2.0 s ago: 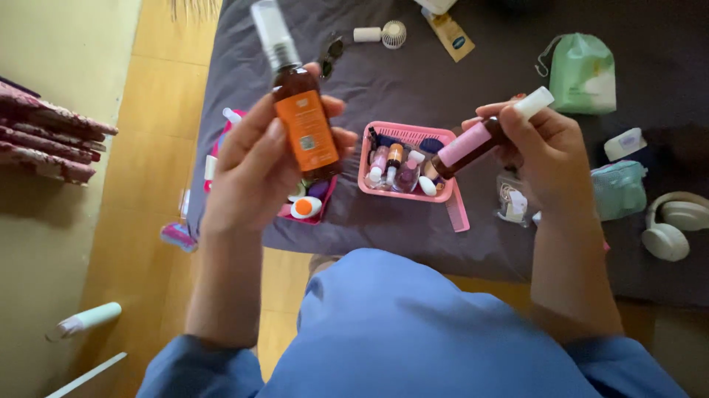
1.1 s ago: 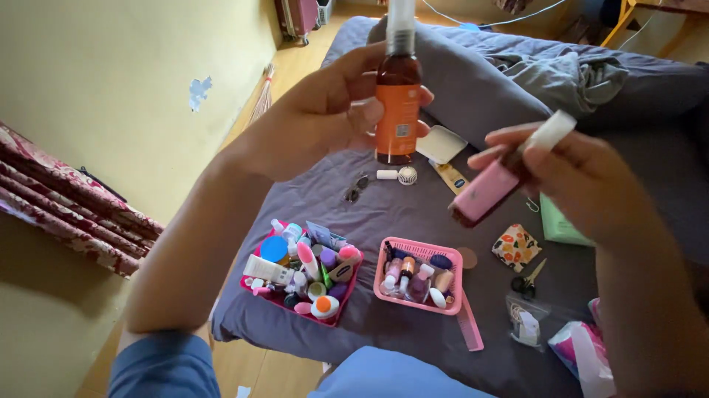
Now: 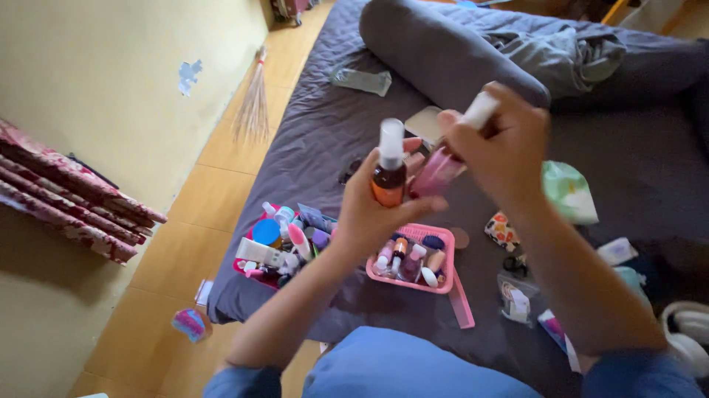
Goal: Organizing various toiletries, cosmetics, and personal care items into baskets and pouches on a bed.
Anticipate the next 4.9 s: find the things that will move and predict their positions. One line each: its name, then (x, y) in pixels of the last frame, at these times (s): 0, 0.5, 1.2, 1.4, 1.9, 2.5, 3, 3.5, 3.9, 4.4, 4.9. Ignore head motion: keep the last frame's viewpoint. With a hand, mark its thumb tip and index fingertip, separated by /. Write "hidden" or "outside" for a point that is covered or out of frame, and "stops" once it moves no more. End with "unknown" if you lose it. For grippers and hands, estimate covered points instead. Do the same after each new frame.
amber bottle with orange label: (388, 185) (404, 211) (374, 221) (364, 217) (359, 222) (395, 264) (386, 277) (381, 281) (379, 279) (383, 279) (378, 275)
amber bottle with pink label: (438, 171) (440, 227) (407, 227) (395, 223) (386, 212) (413, 253) (402, 264) (397, 268) (403, 268) (409, 270) (401, 266)
white spray pump with straight tube: (391, 143) (409, 174) (372, 191) (360, 187) (364, 202) (414, 258) (406, 270) (398, 275) (394, 272) (398, 276) (393, 272)
white spray pump with curved tube: (479, 112) (468, 177) (422, 189) (407, 182) (398, 186) (432, 243) (421, 254) (415, 257) (422, 252) (452, 251) (468, 281)
light pink cosmetics basket: (411, 259) (411, 259) (420, 256) (410, 246) (398, 206) (396, 193) stops
left hand: (432, 197)/(415, 155) (434, 236)/(423, 212) (401, 240)/(385, 224) (391, 233)/(374, 219) (385, 229)/(376, 211) (410, 268)/(405, 250) (396, 281)/(390, 263) (394, 285)/(387, 268) (396, 282)/(385, 269) (393, 284)/(387, 270) (382, 281)/(382, 266)
right hand: (446, 113)/(471, 132) (444, 182)/(464, 192) (444, 276)/(431, 278) (444, 264)/(437, 261) (437, 197)/(439, 228) (427, 254)/(425, 236) (419, 259)/(411, 240) (414, 260)/(414, 237) (417, 256)/(419, 250) (444, 268)/(448, 258) (466, 293)/(461, 278)

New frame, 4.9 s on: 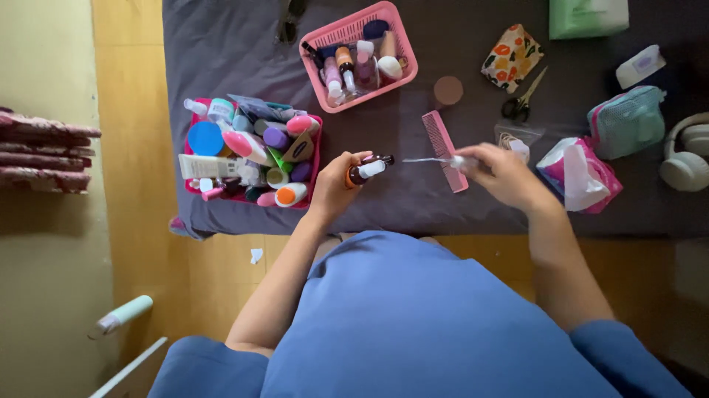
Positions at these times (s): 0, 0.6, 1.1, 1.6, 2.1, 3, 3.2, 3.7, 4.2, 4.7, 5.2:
amber bottle with orange label: (353, 177) (375, 161) (382, 152) (384, 144) (380, 136) (378, 135) (378, 137) (376, 149) (355, 145) (375, 158) (508, 211)
amber bottle with pink label: (379, 160) hidden hidden hidden hidden (382, 113) (393, 113) (394, 127) (379, 130) (395, 133) (537, 219)
white spray pump with straight tube: (371, 169) hidden hidden hidden (394, 126) (400, 119) (428, 107) (450, 152) (410, 180) (405, 194) (405, 194)
white spray pump with curved tube: (462, 163) hidden hidden (437, 165) stops
left hand: (361, 182)/(356, 166) (384, 160)/(381, 142) (390, 147)/(387, 129) (387, 133)/(385, 121) (391, 132)/(380, 109) (388, 128)/(377, 110) (389, 131)/(379, 113) (383, 146)/(375, 135) (382, 149)/(364, 135) (392, 151)/(376, 143) (525, 227)/(526, 203)
right hand: (461, 174)/(454, 156) (372, 136)/(402, 143) (385, 133)/(403, 139) (381, 113)/(405, 129) (383, 154)/(359, 118) (389, 130)/(389, 114) (410, 126)/(415, 107) (448, 160)/(446, 141) (407, 178)/(422, 166) (402, 127)/(409, 127) (563, 228)/(559, 222)

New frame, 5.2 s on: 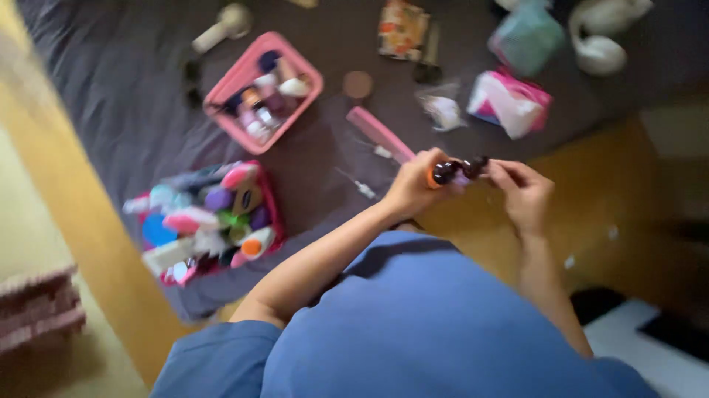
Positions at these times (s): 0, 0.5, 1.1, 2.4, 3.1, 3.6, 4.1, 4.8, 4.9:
amber bottle with orange label: (441, 174) (536, 234) (517, 203) (212, 158) (216, 160) (220, 160) (223, 157) stops
amber bottle with pink label: (470, 169) (564, 251) (553, 210) (200, 112) (196, 94) (192, 89) (186, 90) (173, 85) (163, 90)
left hand: (461, 181)/(452, 160) (545, 266)/(555, 233) (539, 231)/(527, 205) (230, 181)/(187, 136) (233, 179)/(194, 142) (241, 176)/(202, 142) (244, 177)/(206, 142) (245, 177)/(207, 140) (246, 176)/(212, 139)
right hand: (495, 167)/(492, 163) (575, 262)/(577, 260) (610, 248)/(563, 233) (246, 134)/(122, 90) (240, 116)/(125, 93) (243, 110)/(123, 93) (232, 119)/(123, 100) (247, 134)/(114, 109) (226, 130)/(95, 111)

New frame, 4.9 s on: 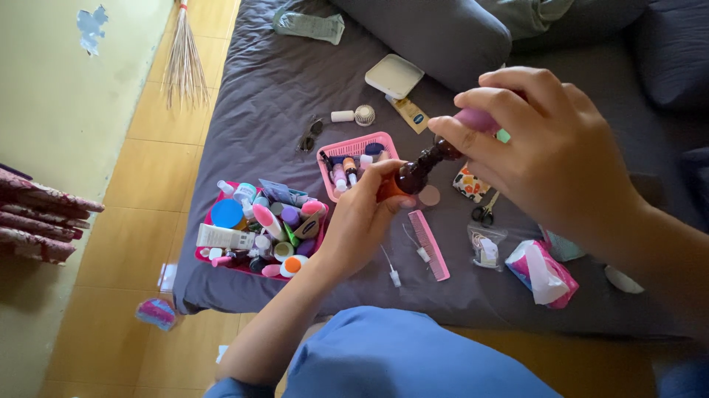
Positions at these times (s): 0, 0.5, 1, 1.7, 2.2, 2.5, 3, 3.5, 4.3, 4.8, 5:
amber bottle with orange label: (403, 181) (406, 178) (407, 173) (421, 175) (415, 181) (394, 183) (387, 232) (366, 256) (382, 260) (380, 258) (386, 259)
amber bottle with pink label: (465, 130) (466, 111) (471, 101) (483, 101) (478, 126) (445, 167) (428, 212) (411, 230) (423, 234) (421, 232) (427, 232)
white spray pump with curved tube: (423, 254) (423, 254) (423, 254) (423, 254) (423, 254) (423, 254) (419, 256) (415, 257) (485, 234) (493, 230) (474, 232)
left hand: (407, 200)/(403, 168) (408, 194)/(406, 162) (408, 191)/(406, 154) (425, 194)/(420, 156) (421, 204)/(414, 166) (403, 199)/(400, 171) (416, 236)/(397, 222) (393, 252)/(374, 243) (399, 256)/(388, 246) (398, 253)/(388, 244) (405, 252)/(394, 244)
right hand: (464, 164)/(435, 122) (462, 134)/(429, 116) (457, 127)/(430, 109) (473, 137)/(441, 107) (472, 148)/(449, 128) (432, 195)/(442, 154) (440, 226)/(422, 207) (412, 261)/(421, 254) (487, 238)/(481, 232) (492, 232)/(494, 227) (471, 240)/(474, 229)

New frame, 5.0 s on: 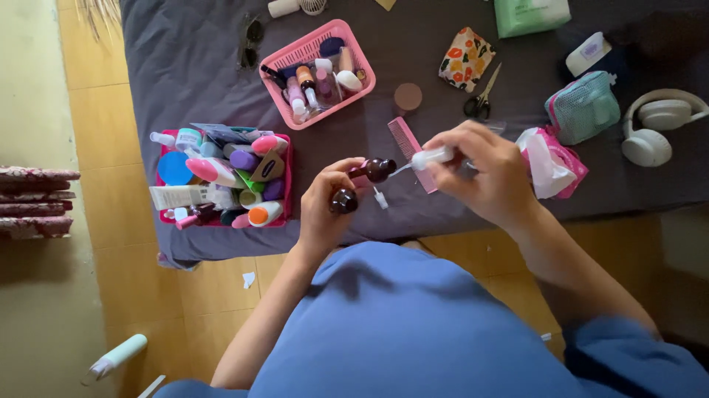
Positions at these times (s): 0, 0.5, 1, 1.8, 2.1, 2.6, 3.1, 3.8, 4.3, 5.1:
amber bottle with orange label: (342, 201) (342, 200) (367, 199) (383, 211) (386, 213) (382, 206) (381, 201) (308, 176) (307, 178) (325, 194)
amber bottle with pink label: (371, 170) (372, 171) (391, 180) (397, 201) (398, 204) (394, 191) (398, 185) (459, 133) stops
white spray pump with straight tube: (381, 200) (381, 200) (381, 200) (381, 200) (381, 200) (381, 200) (381, 200) (380, 202) (399, 155) (350, 191)
white spray pump with curved tube: (432, 157) (429, 153) (428, 169) (426, 205) (425, 208) (421, 192) (420, 182) (460, 158) stops
left hand: (365, 187)/(348, 182) (365, 188)/(347, 181) (385, 203)/(372, 188) (385, 216)/(385, 201) (392, 215)/(385, 201) (384, 205)/(383, 194) (383, 208)/(381, 193) (332, 189)/(319, 169) (337, 182)/(315, 167) (345, 202)/(337, 176)
right hand: (434, 163)/(437, 148) (432, 156)/(433, 142) (409, 185)/(418, 139) (422, 215)/(429, 197) (425, 224)/(428, 200) (415, 217)/(422, 187) (423, 173)/(430, 180) (379, 207)/(389, 201) (397, 167)/(404, 146) (368, 196)/(353, 186)

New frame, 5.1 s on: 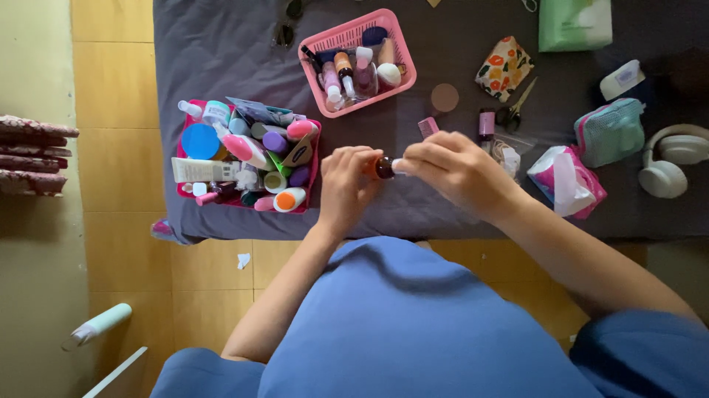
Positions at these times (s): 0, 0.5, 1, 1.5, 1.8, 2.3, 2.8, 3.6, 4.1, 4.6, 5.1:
amber bottle with orange label: (378, 167) (383, 174) (361, 187) (340, 193) (345, 186) (325, 156) stops
white spray pump with straight tube: (403, 167) (407, 178) (386, 190) (372, 202) (361, 195) (343, 184) stops
white tube with purple cap: (204, 170) (204, 170) (204, 170) (204, 170) (204, 170) (204, 170) (204, 170) (204, 170) (274, 177) (334, 171) (285, 151)
small clear bottle with white cap: hidden (219, 143) (219, 143) (219, 143) (219, 143) (219, 143) (219, 143) (219, 143) (233, 152) (248, 163) (304, 197)
left hand: (375, 181)/(374, 153) (379, 184)/(380, 159) (369, 199)/(371, 174) (353, 200)/(357, 185) (345, 198)/(349, 179) (127, 167)/(157, 158) (149, 206)/(204, 195) (261, 243)/(273, 247) (247, 188)/(243, 181) (245, 178)/(237, 158) (302, 215)/(290, 179)
right hand: (409, 176)/(398, 164) (405, 188)/(404, 167) (376, 203)/(389, 159) (386, 198)/(388, 223) (384, 189)/(388, 200) (331, 179)/(327, 183) (309, 118)/(307, 131) (269, 69)/(271, 69) (283, 204)/(288, 201) (349, 155)/(356, 164) (306, 210)/(313, 186)

